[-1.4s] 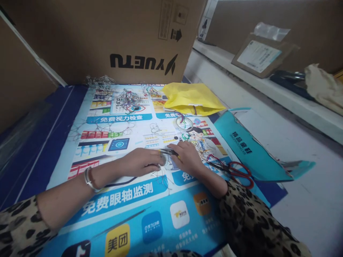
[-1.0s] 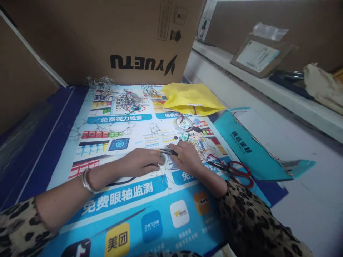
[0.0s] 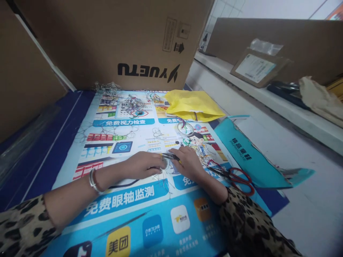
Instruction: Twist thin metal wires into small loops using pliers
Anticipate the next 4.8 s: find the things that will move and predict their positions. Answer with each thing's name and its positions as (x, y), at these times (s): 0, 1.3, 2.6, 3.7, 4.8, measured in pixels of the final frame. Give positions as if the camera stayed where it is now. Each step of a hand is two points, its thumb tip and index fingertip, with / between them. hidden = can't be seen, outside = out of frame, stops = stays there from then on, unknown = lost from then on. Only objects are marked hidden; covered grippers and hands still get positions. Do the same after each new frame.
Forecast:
left hand: (162, 172)/(164, 172) (161, 174)/(165, 171) (161, 170)/(165, 170) (161, 171)/(160, 172) (152, 165)/(155, 163)
right hand: (173, 160)/(170, 151) (174, 158)/(170, 150) (173, 159)/(170, 151) (177, 163)/(178, 161) (174, 165)/(176, 162)

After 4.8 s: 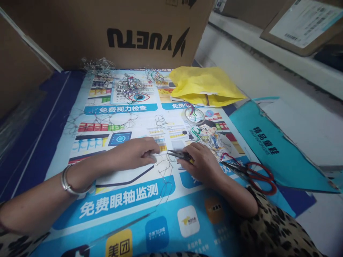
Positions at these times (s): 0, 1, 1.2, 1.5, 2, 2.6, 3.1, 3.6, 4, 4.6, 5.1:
needle-nose pliers: (183, 156) (186, 149) (188, 152) (181, 162) (185, 153) (176, 151) (181, 151) (175, 149) (180, 146) (168, 150) (167, 155)
thin wire chain of loops: (167, 176) (169, 169) (168, 171) (167, 172) (166, 176) stops
left hand: (155, 160)/(158, 157) (163, 164)/(165, 162) (161, 163)/(163, 162) (164, 162)/(160, 162) (151, 145)/(153, 147) (153, 148)/(153, 148) (152, 147)/(154, 148) (153, 147)/(154, 147) (152, 145)/(153, 142) (153, 136)/(158, 141) (148, 134)/(151, 143)
right hand: (180, 159)/(182, 155) (183, 152)/(183, 151) (184, 155)/(186, 157) (174, 167)/(183, 171) (183, 157)/(188, 154) (175, 155)/(183, 152) (179, 153)/(188, 154) (173, 153)/(183, 153) (178, 149)/(187, 150) (167, 154)/(176, 155) (165, 158)/(174, 159)

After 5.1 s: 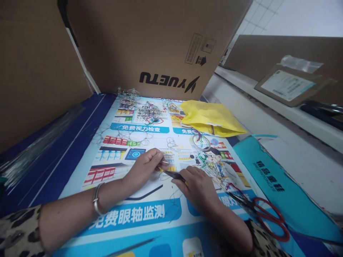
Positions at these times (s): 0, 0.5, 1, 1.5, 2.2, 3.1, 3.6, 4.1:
needle-nose pliers: (176, 176) (184, 169) (181, 172) (180, 172) (179, 176) (181, 175) (181, 175) (178, 171)
short thin wire piece: (162, 164) (170, 157) (173, 164) (172, 162) (169, 165) (171, 167) (169, 166) (169, 160)
left hand: (165, 153)/(165, 162) (163, 159)/(170, 160) (165, 168)/(172, 169) (167, 164)/(172, 161) (167, 165)/(171, 168) (167, 170)/(170, 173) (164, 165)/(165, 170) (164, 162)/(167, 164)
right hand: (174, 179)/(182, 181) (185, 172)/(185, 188) (182, 174)/(182, 191) (181, 174)/(183, 191) (178, 179)/(186, 193) (180, 179)/(189, 191) (180, 179)/(189, 190) (178, 175)/(184, 184)

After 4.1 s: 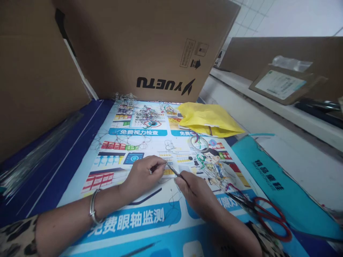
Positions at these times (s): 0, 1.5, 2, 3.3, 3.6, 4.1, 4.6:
needle-nose pliers: (177, 173) (175, 179) (174, 180) (182, 151) (178, 145) (179, 164) (180, 181)
short thin wire piece: (167, 163) (164, 172) (163, 174) hidden hidden hidden hidden
left hand: (162, 166)/(166, 167) (159, 172)/(157, 178) (159, 173)/(157, 178) (160, 171)/(160, 176) (159, 172)/(160, 176) (160, 170)/(159, 172) (158, 163)/(157, 165)
right hand: (176, 177)/(182, 187) (175, 183)/(181, 185) (175, 184)/(181, 185) (180, 152)/(188, 152) (178, 148)/(185, 148) (181, 166)/(186, 164) (183, 185)/(182, 175)

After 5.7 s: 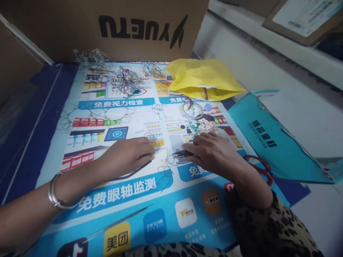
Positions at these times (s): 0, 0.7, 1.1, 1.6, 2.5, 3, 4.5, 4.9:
needle-nose pliers: (184, 153) (186, 151) (189, 162) (189, 163) (186, 155) (179, 154) (186, 148) (185, 146)
thin wire chain of loops: (166, 170) (166, 170) (165, 169) (165, 172) (165, 162) (162, 157) (164, 165) (167, 161)
left hand: (152, 156)/(153, 158) (153, 163)/(149, 167) (156, 168)/(149, 171) (169, 164)/(164, 164) (159, 163)/(157, 166) (165, 162)/(164, 155) (167, 185)/(162, 193) (168, 169)/(156, 173)
right hand: (188, 156)/(186, 149) (190, 154)/(189, 147) (195, 164)/(196, 158) (196, 165)/(199, 163) (186, 160)/(187, 155) (177, 159)/(178, 151) (191, 146)/(189, 140) (188, 149)/(188, 140)

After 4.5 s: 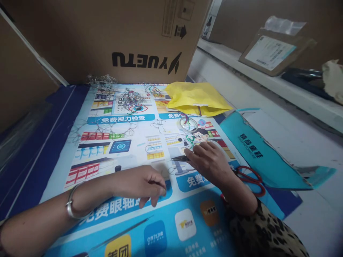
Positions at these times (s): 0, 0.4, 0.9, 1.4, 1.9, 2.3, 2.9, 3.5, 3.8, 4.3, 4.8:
needle-nose pliers: (183, 158) (183, 157) (176, 157) (183, 145) (178, 148) (171, 154) (177, 147) (176, 148) (176, 148) (174, 150) (177, 145)
thin wire chain of loops: (164, 176) (166, 171) (164, 179) (163, 176) (162, 178) (157, 184) (159, 180) stops
left hand: (167, 193)/(163, 201) (168, 177)/(157, 182) (165, 166)/(170, 171) (160, 150)/(161, 161) (163, 159)/(163, 172) (166, 160)/(160, 166) (162, 156)/(157, 162) (163, 154)/(159, 160) (162, 155)/(156, 161) (163, 156)/(156, 162) (161, 152)/(155, 159)
right hand: (188, 157)/(186, 152) (185, 159)/(185, 152) (184, 153)/(177, 149) (179, 149)/(178, 146) (168, 155)/(167, 157) (168, 156)/(171, 163) (167, 156)/(169, 158) (165, 156)/(166, 158) (164, 157)/(166, 159) (163, 158)/(165, 160) (167, 152)/(165, 160)

